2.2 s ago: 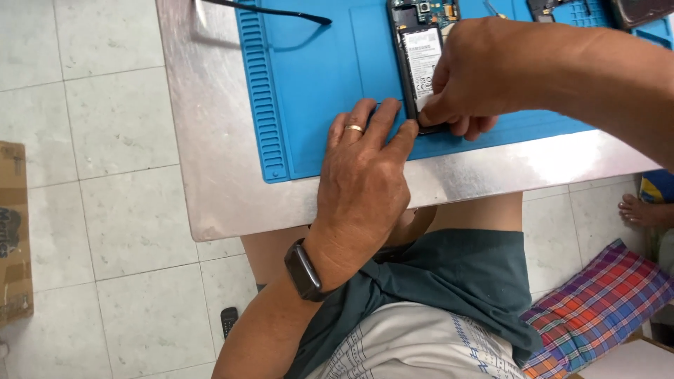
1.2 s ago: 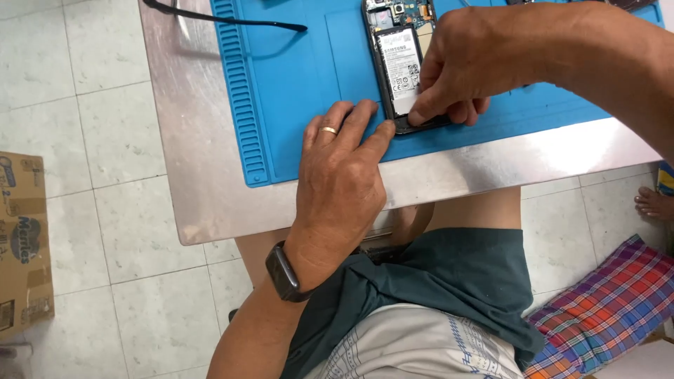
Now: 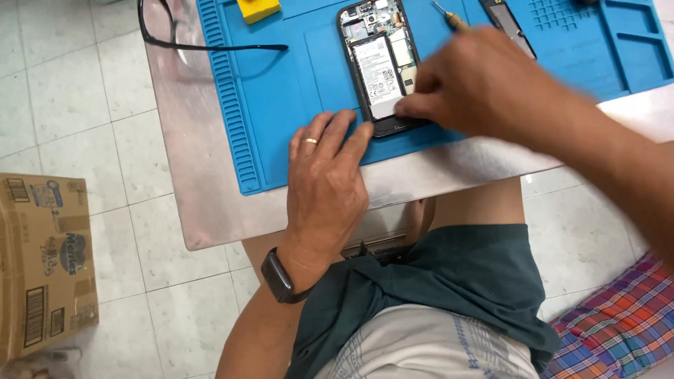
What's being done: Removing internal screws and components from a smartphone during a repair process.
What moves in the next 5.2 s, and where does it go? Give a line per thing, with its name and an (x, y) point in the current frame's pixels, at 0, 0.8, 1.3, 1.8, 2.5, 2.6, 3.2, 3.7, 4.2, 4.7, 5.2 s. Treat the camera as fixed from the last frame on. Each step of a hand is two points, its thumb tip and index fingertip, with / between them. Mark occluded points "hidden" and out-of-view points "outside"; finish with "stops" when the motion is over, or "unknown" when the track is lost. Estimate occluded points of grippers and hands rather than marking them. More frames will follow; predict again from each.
black plastic phone midframe cover: (508, 25) (508, 25) (508, 25) (508, 25) (508, 25) (508, 25) (508, 25) outside outside (398, 29) (398, 33)
left hand: (345, 149)/(367, 123) (381, 133)/(413, 105) (396, 126)/(420, 89) (391, 130)/(417, 97) (389, 139)/(412, 109) (387, 139)/(410, 111) (381, 145)/(405, 119) (378, 145)/(389, 117) (368, 149)/(380, 121) (370, 36)/outside (357, 27)/(350, 27)
right hand: (402, 106)/(431, 111) (433, 144)/(437, 106) (431, 148)/(439, 103) (429, 146)/(442, 101) (430, 144)/(444, 102) (433, 144)/(444, 104) (514, 40)/(534, 24) (526, 33)/(525, 21) outside (435, 73)/(427, 23) (491, 65)/(485, 29)

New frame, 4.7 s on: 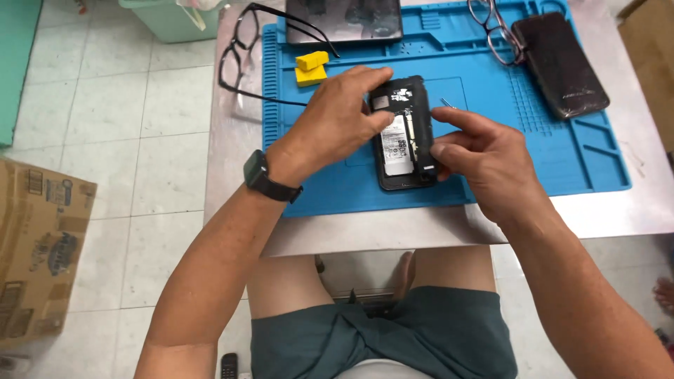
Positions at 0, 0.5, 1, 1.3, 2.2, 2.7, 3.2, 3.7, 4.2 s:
black plastic phone midframe cover: (411, 114) (418, 111) (426, 118) (435, 115) (424, 116) stops
left hand: (389, 115)/(392, 72) (380, 106)/(374, 106) (392, 111)/(398, 89) (392, 115)/(398, 94) (385, 111)/(392, 77) (382, 110)/(397, 73) (378, 121)/(364, 123) (380, 126)/(360, 122) (378, 120)/(362, 120)
right hand: (435, 150)/(433, 114) (478, 152)/(476, 126) (449, 178)/(450, 166) (437, 184)/(441, 160) (430, 192)/(433, 162) (429, 194)/(427, 168) stops

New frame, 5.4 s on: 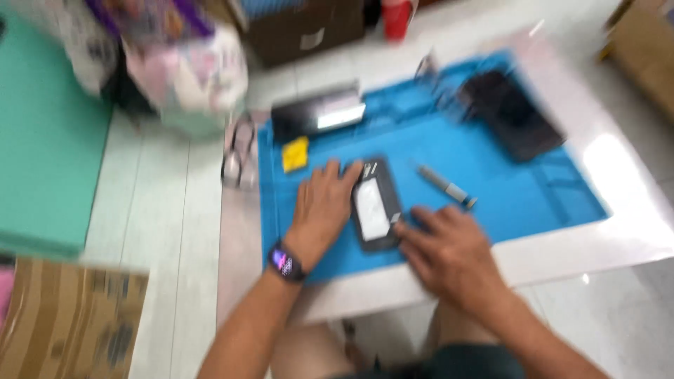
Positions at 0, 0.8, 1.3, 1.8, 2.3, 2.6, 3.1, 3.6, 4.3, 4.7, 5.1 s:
left hand: (347, 184)/(358, 167) (363, 183)/(376, 173) (361, 177)/(383, 162) (364, 199)/(392, 179) (360, 225)/(388, 202) (359, 228)/(385, 205) (356, 228)/(370, 212) (352, 230)/(380, 208) (369, 210)/(386, 191) (360, 192)/(380, 173) (357, 175)/(375, 156)
right hand: (401, 245)/(394, 228) (398, 247)/(394, 234) (402, 249)/(397, 231) (405, 248)/(401, 230) (430, 239)/(401, 222) (427, 240)/(398, 224) (426, 237)/(393, 225) (428, 229)/(396, 217) (421, 225)/(400, 206) stops

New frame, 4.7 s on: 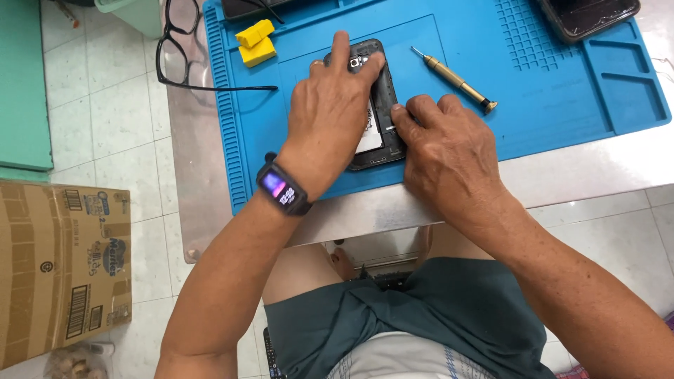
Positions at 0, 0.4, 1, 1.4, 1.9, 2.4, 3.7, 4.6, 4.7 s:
black plastic phone midframe cover: (381, 86) (381, 86) (376, 85) (376, 85) (376, 85) (376, 85) (354, 76) (343, 66) (348, 57)
left hand: (344, 89)/(371, 61) (340, 66)/(364, 36) (314, 139)/(330, 111) (283, 283)/(289, 271) (298, 269)/(304, 267) (363, 301)/(356, 306) (323, 167)/(336, 129) (321, 174)/(340, 131) (321, 175)/(339, 127)
right hand: (421, 125)/(396, 105) (421, 127)/(397, 105) (415, 128)/(399, 105) (420, 130)/(396, 105) (414, 125)/(388, 106) (403, 130)/(394, 119) (346, 110)/(352, 55) (319, 126)/(313, 76) (322, 119)/(317, 66)

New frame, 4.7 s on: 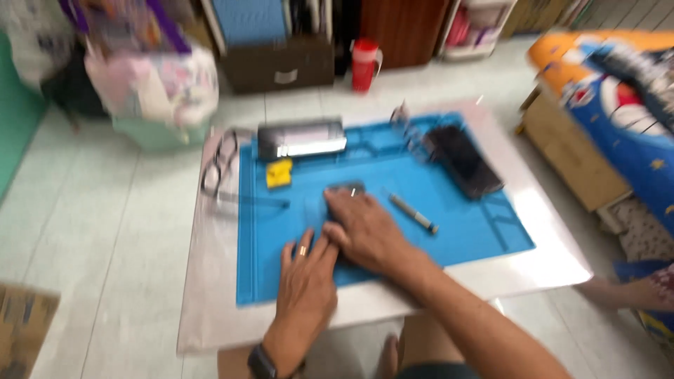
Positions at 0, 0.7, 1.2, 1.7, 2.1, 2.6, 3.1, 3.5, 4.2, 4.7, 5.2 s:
black plastic phone midframe cover: (350, 189) (358, 207) (358, 207) (358, 207) (358, 207) (358, 207) (347, 201) (345, 189) (366, 207) stops
left hand: (322, 269)/(340, 233) (328, 266)/(337, 236) (322, 268)/(337, 236) (329, 264)/(340, 238) (336, 273)/(335, 239) (318, 266)/(338, 231) (322, 261)/(334, 236) (317, 262)/(331, 233) (318, 270)/(342, 240) (369, 266)/(350, 214) (359, 266)/(348, 204)
right hand: (328, 227)/(328, 193) (352, 270)/(358, 233) (340, 253)/(348, 218) (346, 265)/(357, 229) (330, 291)/(338, 250) (361, 281)/(365, 242) (346, 230)/(354, 197) (321, 214)/(320, 187) (415, 226)/(425, 209) (426, 222)/(429, 214) (432, 219)/(437, 219)

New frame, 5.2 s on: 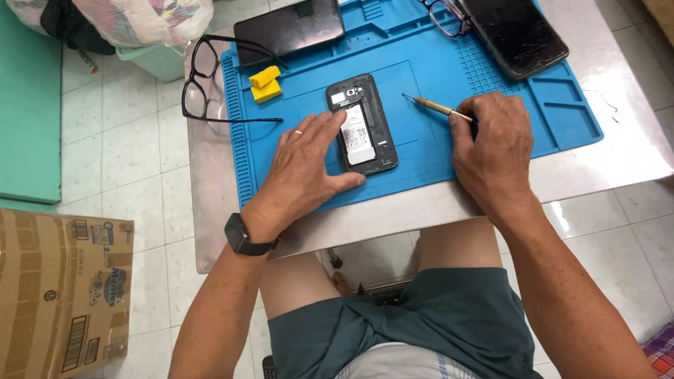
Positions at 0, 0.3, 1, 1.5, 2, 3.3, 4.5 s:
gold precision screwdriver: (444, 109) (468, 102) outside (405, 17) (401, 20) (384, 48) (381, 48)
left hand: (362, 184)/(344, 112) (367, 108)/(347, 64) (361, 105)/(348, 74) (363, 108)/(351, 76) (363, 110)/(351, 77) (341, 88)/(339, 74) (345, 94)/(340, 70)
right hand: (454, 117)/(460, 117) (483, 96)/(484, 99) outside outside/(409, 3) outside/(404, 11) (395, 16)/(385, 37) (391, 20)/(382, 39)

